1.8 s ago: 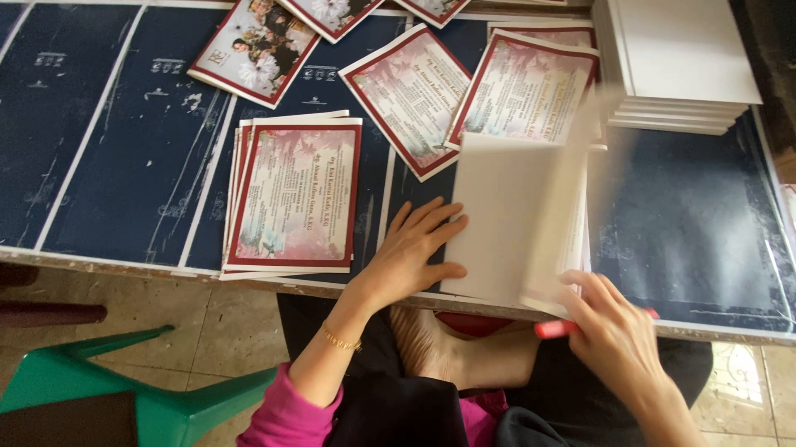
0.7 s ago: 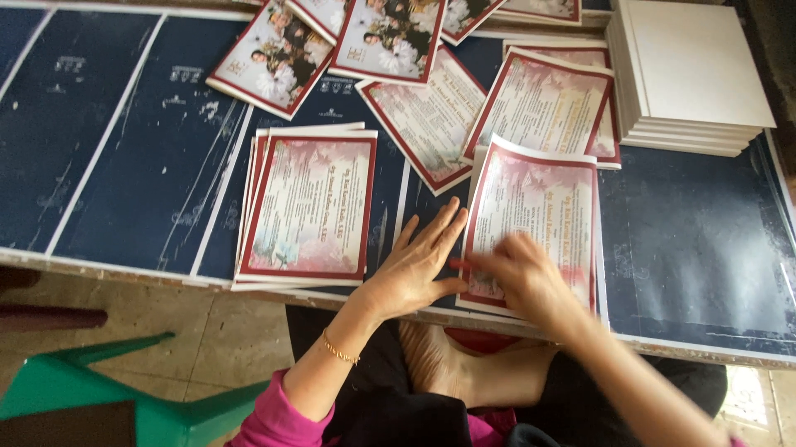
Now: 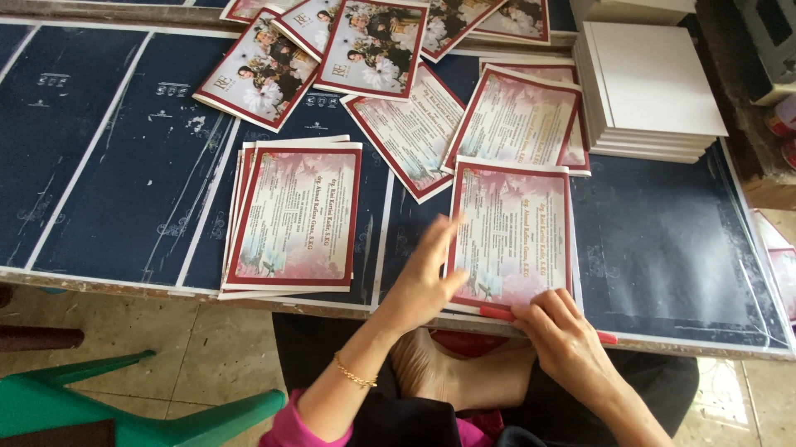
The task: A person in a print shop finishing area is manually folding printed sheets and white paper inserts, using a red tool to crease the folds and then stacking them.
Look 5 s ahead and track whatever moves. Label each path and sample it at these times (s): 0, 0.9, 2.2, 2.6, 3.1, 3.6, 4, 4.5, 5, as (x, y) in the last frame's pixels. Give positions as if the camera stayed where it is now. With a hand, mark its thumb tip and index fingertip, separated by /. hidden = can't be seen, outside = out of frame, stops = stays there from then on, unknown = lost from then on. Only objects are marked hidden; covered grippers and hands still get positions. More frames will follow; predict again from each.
red creasing tool: (549, 325) (505, 180) (753, 315) (724, 112) (727, 106) (586, 266) (579, 298) stops
red-bordered folded invitation: (512, 238) (287, 213) stops
red-bordered folded invitation: (516, 122) (514, 126) (550, 234) (541, 243) (533, 242) (591, 232) (576, 241) (534, 244) (532, 248)
white insert board: (653, 78) (653, 78) (653, 78) (655, 80) (684, 76) (498, 176) (481, 225) (465, 241) (460, 246)
left hand: (463, 274)/(459, 217) (310, 233)/(304, 202) (423, 274)/(427, 245) (404, 284)/(421, 263) (397, 280)/(413, 262) (419, 253)/(416, 219) (408, 274)/(413, 244) (409, 282)/(422, 244) (419, 302)/(420, 249)
right hand: (517, 320)/(515, 318) (473, 185)/(481, 180) (711, 308)/(715, 319) (672, 121)/(727, 137) (704, 119)/(748, 110) (551, 264)/(577, 264) (529, 292)/(545, 290) (528, 298)/(527, 268) (526, 295)/(521, 268)

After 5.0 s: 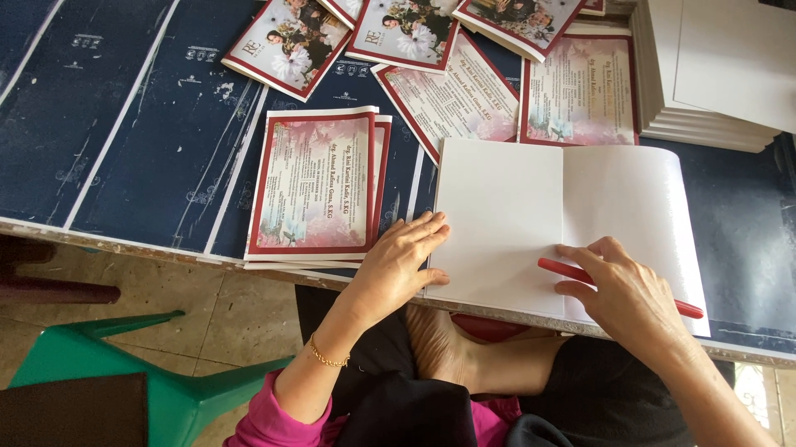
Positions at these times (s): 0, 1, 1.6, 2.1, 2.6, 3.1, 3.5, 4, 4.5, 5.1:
red creasing tool: (619, 287) (619, 285) (614, 281) (557, 270) (567, 222) (631, 169) (604, 307) (581, 188) (583, 278) (565, 289)
red-bordered folded invitation: (572, 233) (551, 214) (547, 211) (547, 213) (546, 219) (546, 217) (543, 226) (393, 267) (315, 213) (315, 213)
red-bordered folded invitation: (580, 89) (580, 89) (580, 89) (580, 89) (580, 89) (580, 89) (580, 89) (536, 106) (587, 187) (608, 211)
white insert board: (496, 227) (496, 210) (496, 162) hidden hidden hidden hidden hidden hidden hidden
left hand: (444, 282)/(449, 228) (476, 229)/(493, 195) (479, 277)/(491, 216) (483, 284)/(481, 205) (484, 280)/(488, 211) (483, 271)/(510, 215) (495, 233)/(481, 188) (331, 256)/(335, 211) (401, 240)/(399, 199) (513, 246)/(503, 215)
right hand: (559, 283)/(555, 254) (567, 274)/(567, 224) (540, 276)/(542, 229) (511, 262)/(497, 259) (518, 206)/(511, 213) (595, 149)/(595, 146) (579, 293)/(559, 281) (515, 188)/(531, 169) (549, 273)/(547, 262) (542, 286)/(547, 285)

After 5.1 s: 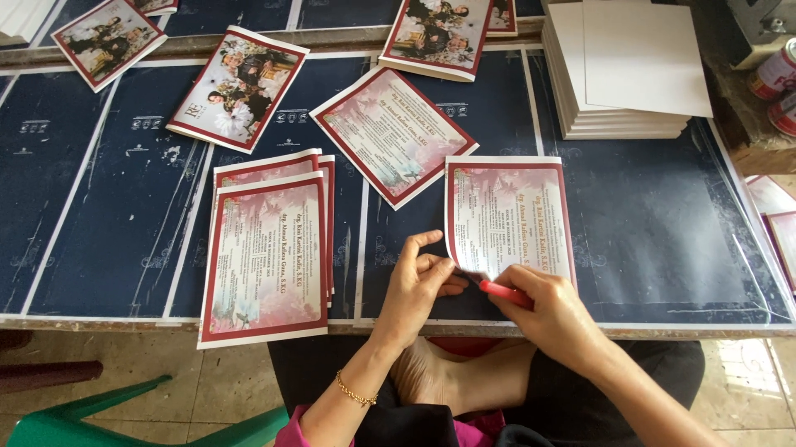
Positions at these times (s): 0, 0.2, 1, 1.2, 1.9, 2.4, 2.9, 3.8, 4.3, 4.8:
red creasing tool: (512, 296) (508, 303) (500, 303) (494, 308) (738, 318) (723, 101) (704, 186) (589, 289) (590, 288) (759, 277)
red-bordered folded invitation: (510, 223) (514, 232) (528, 238) (524, 237) (557, 207) (544, 240) (529, 241) (569, 237) (532, 236) (562, 237)
white insert board: (645, 58) (645, 58) (645, 58) (645, 58) (645, 58) (645, 55) (577, 102) (469, 229) (458, 242) (470, 239)
left hand: (453, 264)/(443, 235) (457, 267)/(445, 239) (459, 267)/(456, 240) (456, 268)/(452, 242) (414, 272)/(412, 242) (408, 280)/(412, 246) (419, 260)/(420, 228) (407, 266)/(408, 229) (434, 296)/(425, 240) (439, 293)/(432, 239)
right hand: (491, 297)/(496, 295) (485, 301)/(515, 308) (477, 314)/(493, 308) (489, 307)/(476, 298) (707, 285)/(714, 295) (685, 111)/(735, 122) (660, 161)/(670, 158) (539, 287)/(557, 282) (539, 286)/(532, 263) (770, 253)/(768, 224)

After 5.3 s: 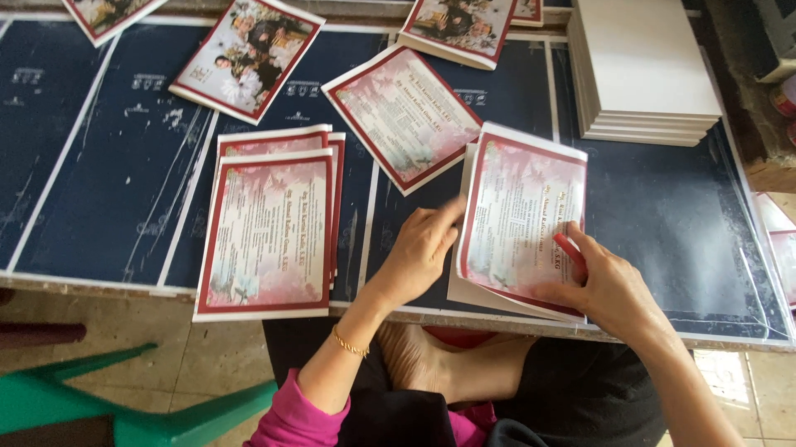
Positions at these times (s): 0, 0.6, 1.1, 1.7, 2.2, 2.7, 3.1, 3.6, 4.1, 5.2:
red creasing tool: (572, 255) (558, 255) (548, 266) (570, 322) (591, 209) (486, 194) (510, 278) (567, 342) (658, 283) (753, 92)
red-bordered folded invitation: (522, 221) (523, 220) (522, 224) (519, 228) (530, 238) (302, 182) (289, 202) stops
red-bordered folded invitation: (404, 117) (404, 117) (404, 117) (404, 117) (404, 117) (410, 113) (453, 184) (510, 235) (525, 255) (528, 223)
white insert board: (460, 267) (461, 175) hidden hidden hidden hidden hidden hidden hidden hidden
white insert board: (647, 56) (647, 56) (647, 56) (647, 56) (647, 56) (647, 56) (647, 56) (647, 56) (647, 56) (673, 28)
left hand: (453, 235)/(468, 200) (463, 284)/(474, 230) (463, 288)/(474, 232) (462, 284)/(471, 237) (467, 248)/(451, 194) (241, 213)/(228, 171) (244, 220)/(222, 185) (452, 306)/(463, 289) (436, 265)/(434, 249) (406, 251)/(415, 244)
right hand: (531, 289)/(567, 225) (524, 302)/(559, 238) (499, 257)/(495, 261) (528, 316)/(523, 312) (558, 186)/(565, 178) (443, 187)/(423, 170) (478, 264)/(478, 264) (525, 332)/(536, 334) (631, 266)/(634, 256) (718, 68)/(740, 62)

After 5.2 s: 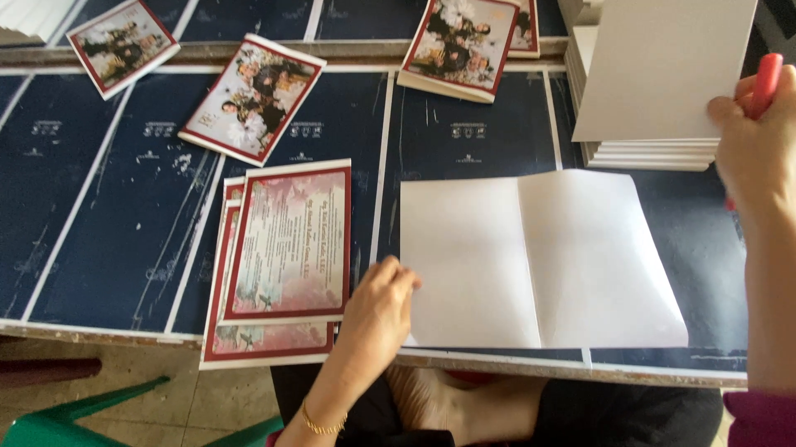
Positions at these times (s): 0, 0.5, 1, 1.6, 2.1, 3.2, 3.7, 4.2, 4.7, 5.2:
red creasing tool: (752, 124) (594, 311) (589, 312) (694, 252) (561, 276) (430, 216) (567, 291) (528, 348) (482, 177) (574, 224)
red-bordered folded invitation: (532, 261) (580, 266) (538, 264) (535, 262) (498, 249) (492, 255) (490, 263) (454, 239) (310, 249) (313, 247)
red-bordered folded invitation: hidden hidden hidden hidden hidden hidden hidden (421, 71) (401, 105) (433, 157)
white insert board: (665, 65) (477, 242) (463, 260) (461, 266) (446, 236) hidden hidden hidden hidden hidden
left hand: (409, 293)/(417, 286) (407, 306)/(409, 275) (401, 313)/(395, 278) (417, 329)/(416, 279) (427, 301)/(439, 276) (444, 326)/(438, 282) (440, 323)/(448, 278) (392, 286)/(396, 256) (322, 264)/(312, 230) (358, 269)/(377, 239)
right hand: (714, 101)/(736, 95) (532, 307)/(555, 303) (526, 312)/(545, 300) (660, 257)/(694, 276) (529, 293)/(530, 267) (398, 205)/(399, 206) (521, 269)/(529, 284) (520, 343)/(486, 323) (433, 172)/(457, 165) (549, 203)/(558, 146)

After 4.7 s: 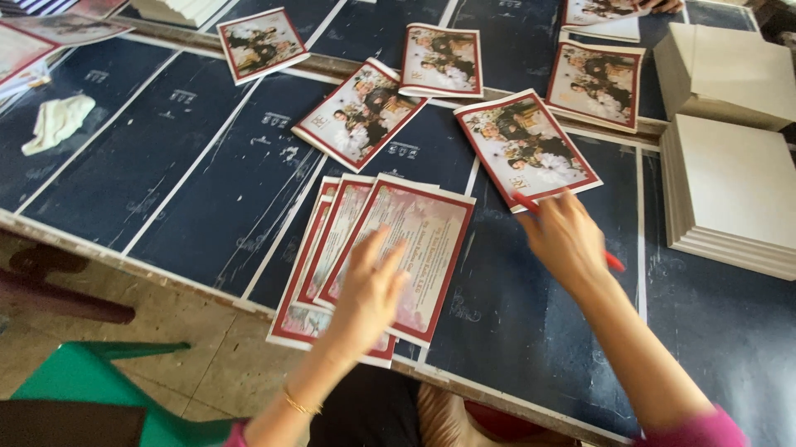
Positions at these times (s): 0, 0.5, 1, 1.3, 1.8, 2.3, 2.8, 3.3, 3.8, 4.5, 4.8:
red creasing tool: (568, 231) (677, 299) (568, 399) (555, 393) outside outside (788, 339) (672, 409) (667, 406) outside outside
red-bordered folded invitation: (527, 149) (572, 203) (597, 320) (617, 334) (646, 324) (663, 332) (676, 348) (712, 364) (629, 345) (632, 364) (673, 367)
white insert board: (744, 178) (744, 178) (744, 178) (744, 178) (744, 178) (746, 182) (694, 202) (564, 308) (542, 316) (539, 328) (576, 332)
left hand: (407, 273)/(406, 240) (454, 287)/(463, 264) (507, 347)/(509, 315) (523, 349)/(527, 332) (484, 347)/(488, 318) (468, 352)/(480, 321) (513, 316)/(511, 266) (479, 329)/(486, 299) (470, 338)/(492, 306) (477, 364)/(489, 313) (503, 363)/(515, 321)
right hand: (521, 215)/(544, 214) (655, 272)/(672, 220) (541, 377)/(535, 379) (535, 380)/(554, 388) outside (760, 223)/outside (716, 315)/(753, 296) (592, 386)/(617, 373) (590, 383)/(603, 354) outside outside

